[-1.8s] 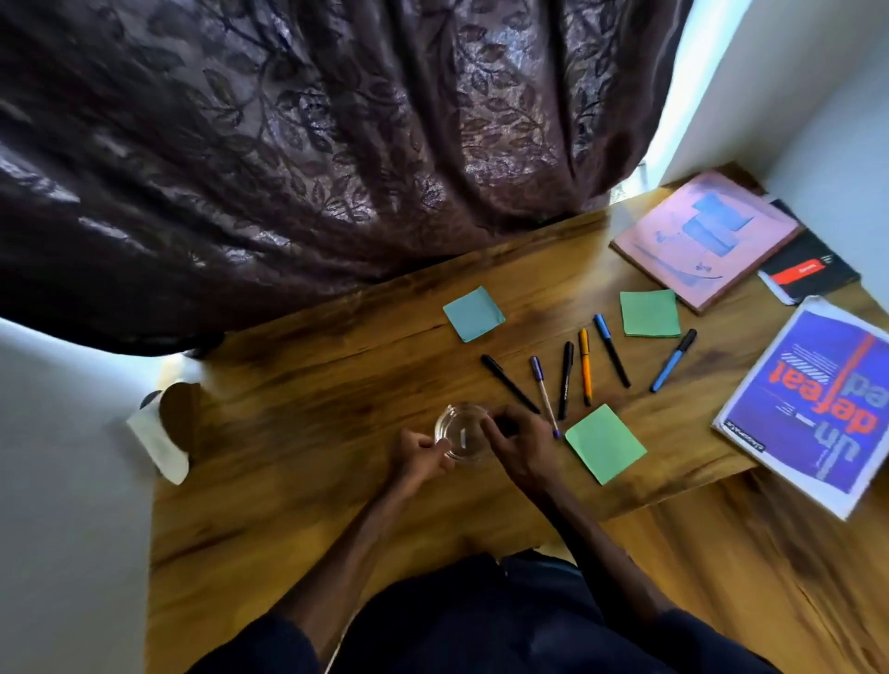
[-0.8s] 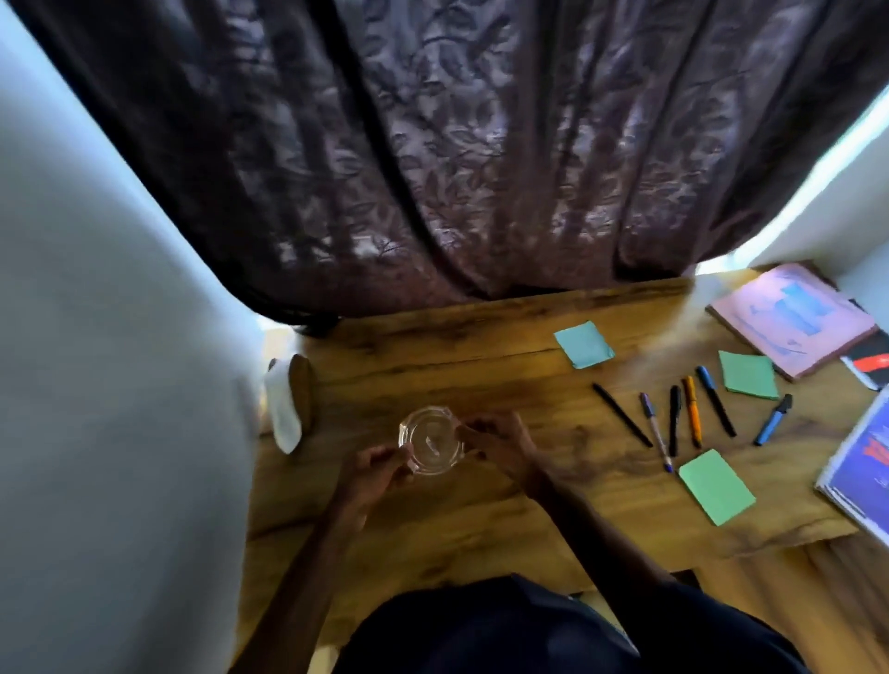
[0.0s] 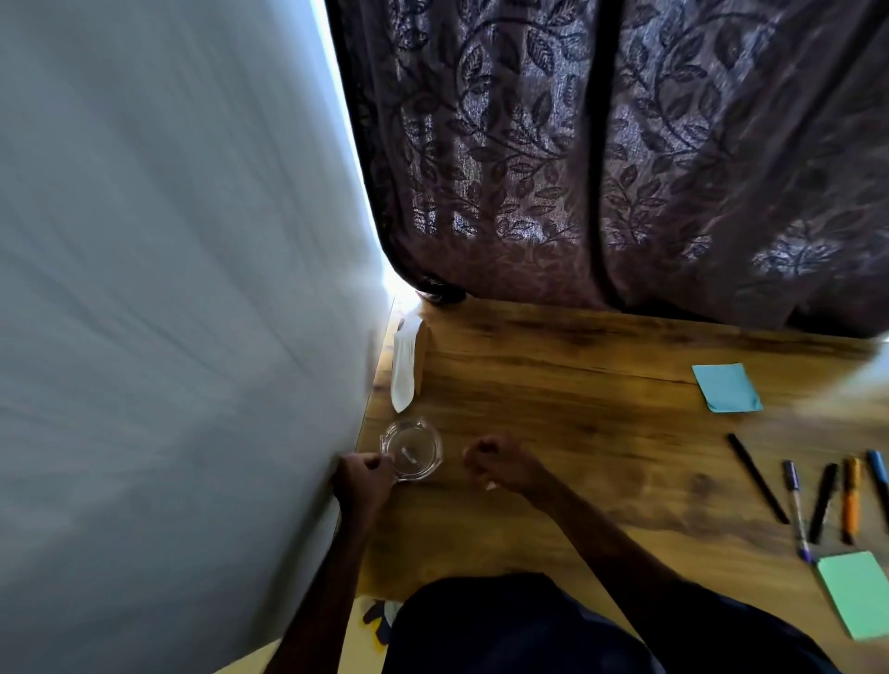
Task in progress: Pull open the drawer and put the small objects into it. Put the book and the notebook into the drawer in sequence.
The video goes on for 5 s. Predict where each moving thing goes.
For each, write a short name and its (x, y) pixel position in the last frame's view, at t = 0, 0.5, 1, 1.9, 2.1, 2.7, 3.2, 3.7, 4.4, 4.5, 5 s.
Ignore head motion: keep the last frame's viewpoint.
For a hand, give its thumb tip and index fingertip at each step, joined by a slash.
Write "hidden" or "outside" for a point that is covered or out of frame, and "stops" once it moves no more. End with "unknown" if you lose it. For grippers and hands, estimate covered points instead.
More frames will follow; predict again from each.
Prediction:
left hand: (390, 456)/(388, 465) (389, 461)/(387, 473) (401, 469)/(389, 487) (743, 601)/(703, 612) outside outside outside outside outside outside outside
right hand: (467, 455)/(465, 462) (472, 451)/(468, 456) (491, 450)/(485, 452) (809, 650)/(786, 639) outside outside outside outside outside outside outside

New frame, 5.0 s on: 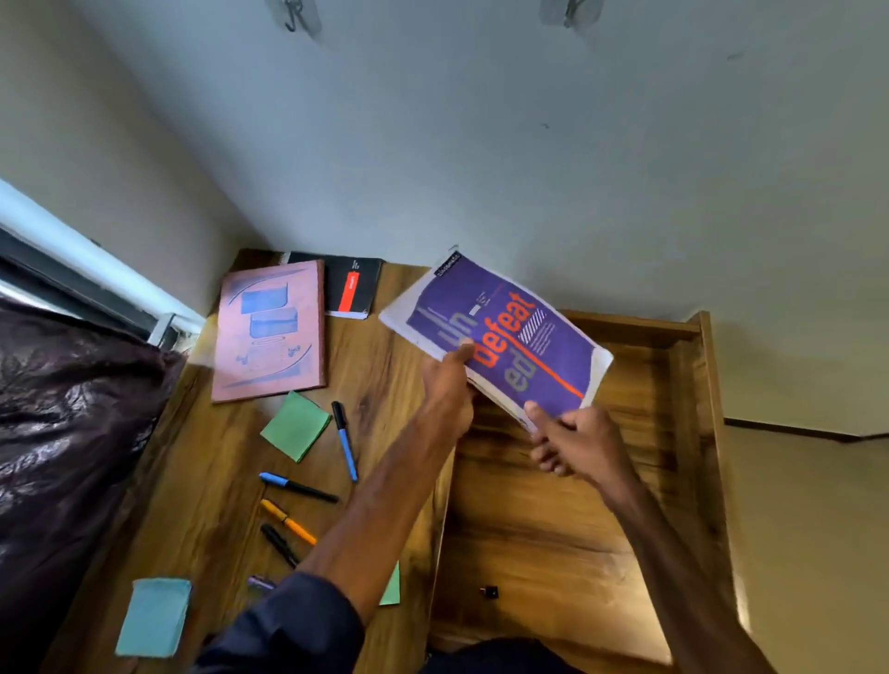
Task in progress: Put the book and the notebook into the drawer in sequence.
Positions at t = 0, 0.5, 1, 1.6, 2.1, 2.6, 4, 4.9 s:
purple 'undefeated' book: (497, 338) (574, 376) (567, 380) stops
pink book: (269, 329) (269, 329) (269, 329) (269, 329) (269, 329) (269, 329) (252, 279) (539, 376)
left hand: (477, 349)/(472, 338) (556, 404)/(549, 397) (528, 441)/(515, 427) (521, 451)/(521, 405) (512, 437)/(515, 409) (401, 403)/(406, 390) (214, 286)/(197, 309) (418, 353)/(438, 367)
right hand: (531, 400)/(537, 439) (610, 417)/(618, 407) (589, 411)/(594, 411) (587, 423)/(584, 423) (561, 422)/(557, 423) (440, 372)/(443, 383) (351, 331)/(371, 308) (612, 403)/(602, 400)

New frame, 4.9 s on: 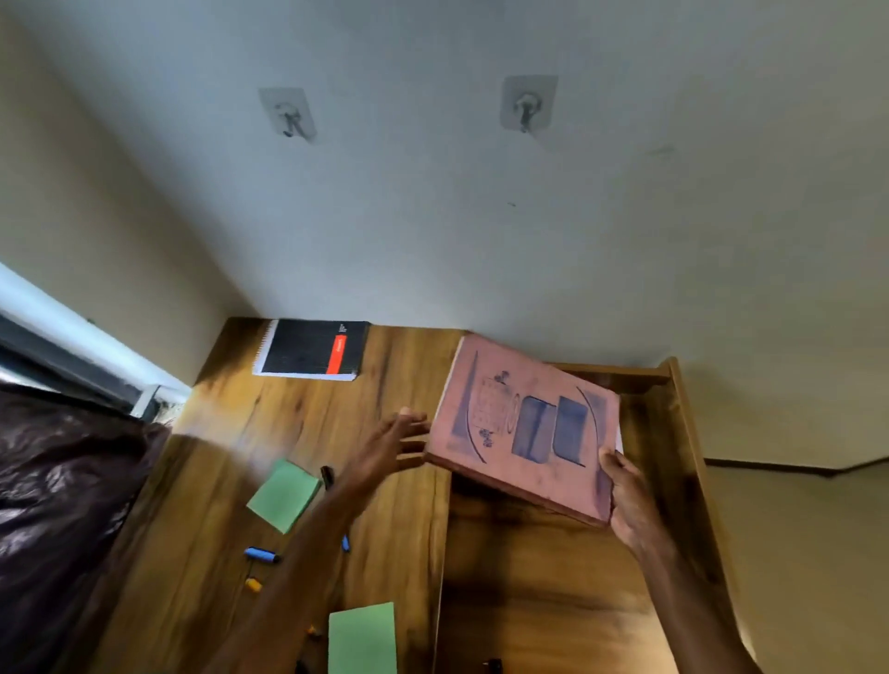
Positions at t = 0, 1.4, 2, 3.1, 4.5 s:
pink book: (525, 428) (545, 430) stops
black spiral notebook: (311, 349) (311, 349) (311, 349) (311, 349) (331, 372)
left hand: (408, 413)/(428, 425) (501, 474)/(484, 467) (499, 488)/(487, 472) (317, 435)/(305, 426) (289, 381)/(270, 387)
right hand: (597, 451)/(587, 449) (611, 475)/(617, 463) (596, 485)/(616, 466) (360, 438)/(358, 418) (379, 425)/(362, 399)

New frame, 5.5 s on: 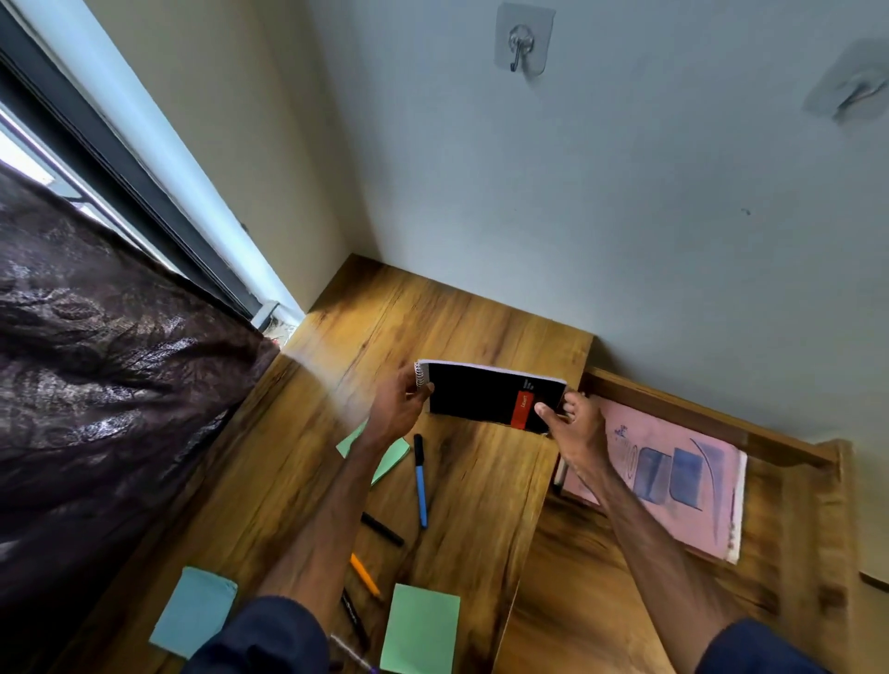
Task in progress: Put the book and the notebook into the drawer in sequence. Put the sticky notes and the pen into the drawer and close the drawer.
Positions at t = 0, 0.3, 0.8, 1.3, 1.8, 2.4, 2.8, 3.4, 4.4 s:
black spiral notebook: (490, 395) (536, 430) (659, 573) (613, 577) (605, 560) (603, 559) (604, 562) stops
left hand: (430, 387)/(436, 372) (485, 405)/(476, 399) (597, 537)/(586, 500) (584, 615)/(561, 566) (577, 614)/(561, 543) (567, 615)/(563, 547) (565, 621)/(565, 550) (596, 581)/(601, 546) (368, 516)/(370, 507)
right hand: (538, 406)/(548, 392) (596, 438)/(597, 423) (721, 608)/(724, 587) (665, 601)/(666, 585) (644, 601)/(663, 573) (618, 620)/(635, 569) (623, 626)/(636, 571) (636, 579)/(634, 560) (439, 541)/(429, 530)

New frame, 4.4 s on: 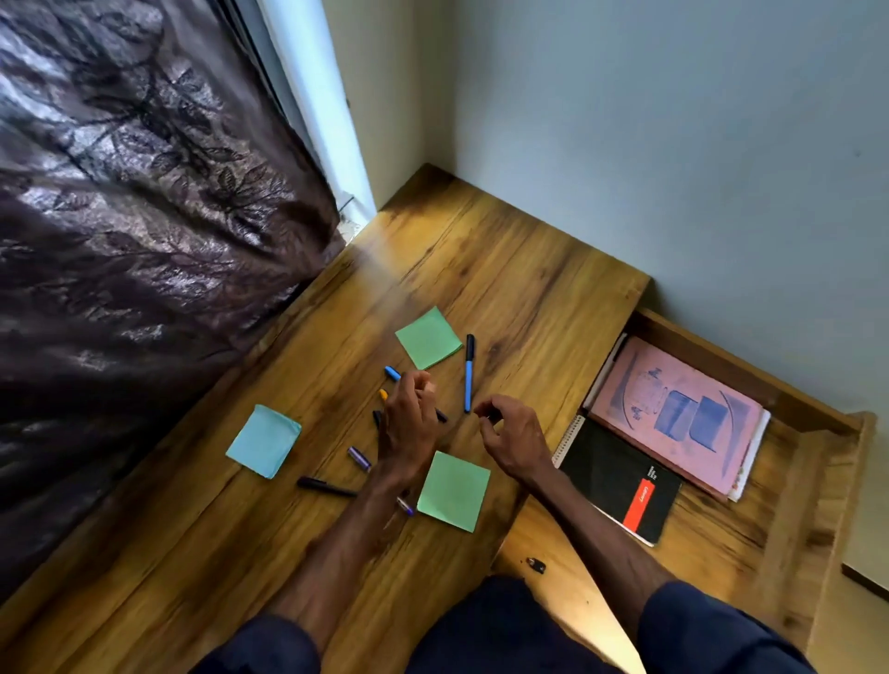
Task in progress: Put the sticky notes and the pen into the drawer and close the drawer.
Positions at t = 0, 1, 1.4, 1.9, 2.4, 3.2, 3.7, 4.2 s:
green sticky note pad: (453, 491) (462, 484) (479, 413) (513, 417) (545, 424) (713, 535) (705, 531) (724, 534)
green sticky note pad: (428, 338) (428, 338) (428, 338) (436, 340) (467, 336) (672, 505) (677, 516) (681, 523)
left hand: (428, 384)/(429, 379) (420, 400)/(428, 392) (435, 354)/(406, 307) (433, 362)/(411, 330) (467, 345)/(441, 333) (669, 494)/(653, 484) (677, 508)/(661, 494) (681, 514)/(665, 500)
right hand: (483, 419)/(475, 409) (461, 471)/(463, 447) (486, 405)/(488, 390) (522, 411)/(529, 398) (559, 421)/(562, 411) (737, 541)/(757, 547) (679, 560)/(700, 529) (707, 551)/(724, 533)

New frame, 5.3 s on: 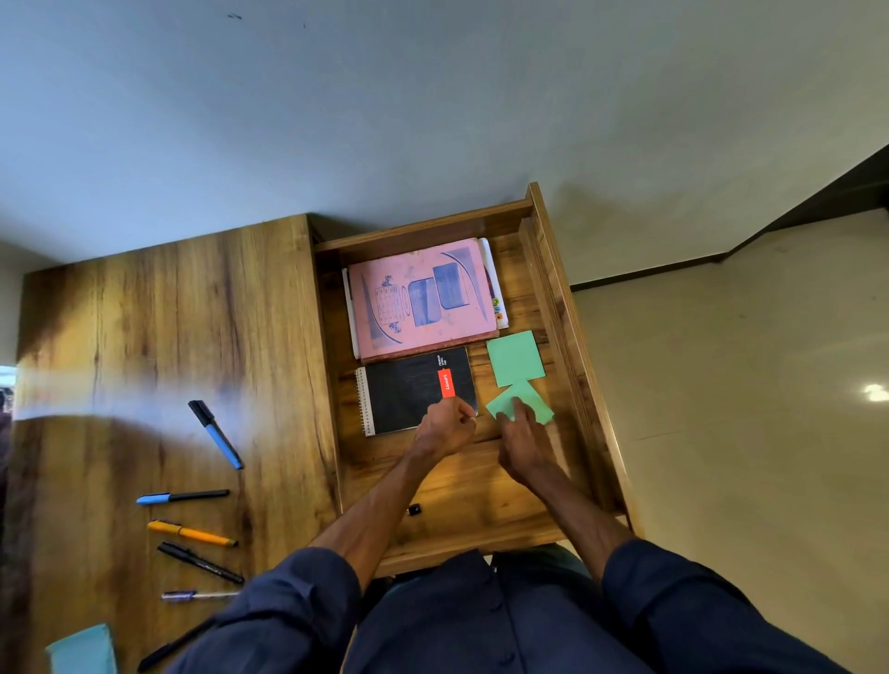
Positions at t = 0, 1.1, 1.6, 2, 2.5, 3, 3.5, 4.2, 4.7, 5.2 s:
blue sticky note pad: (82, 652) (82, 652) (82, 652) (89, 658) (254, 489) (522, 484) (540, 471) (549, 472) (547, 476) (551, 485)
left hand: (470, 424)/(471, 417) (325, 453)/(328, 462) outside (97, 673)/outside (238, 531)/(242, 516) (506, 502)/(495, 496) (535, 489)/(510, 482) (536, 501)/(540, 459) (537, 497)/(536, 460) (436, 498)/(438, 477)
right hand: (506, 446)/(501, 412) (348, 427)/(347, 424) (200, 599)/(193, 601) (245, 583)/(233, 586) (383, 495)/(376, 500) (562, 462)/(553, 462) (572, 489)/(563, 482) (571, 491)/(563, 484) (558, 488)/(553, 482) (463, 466)/(456, 468)

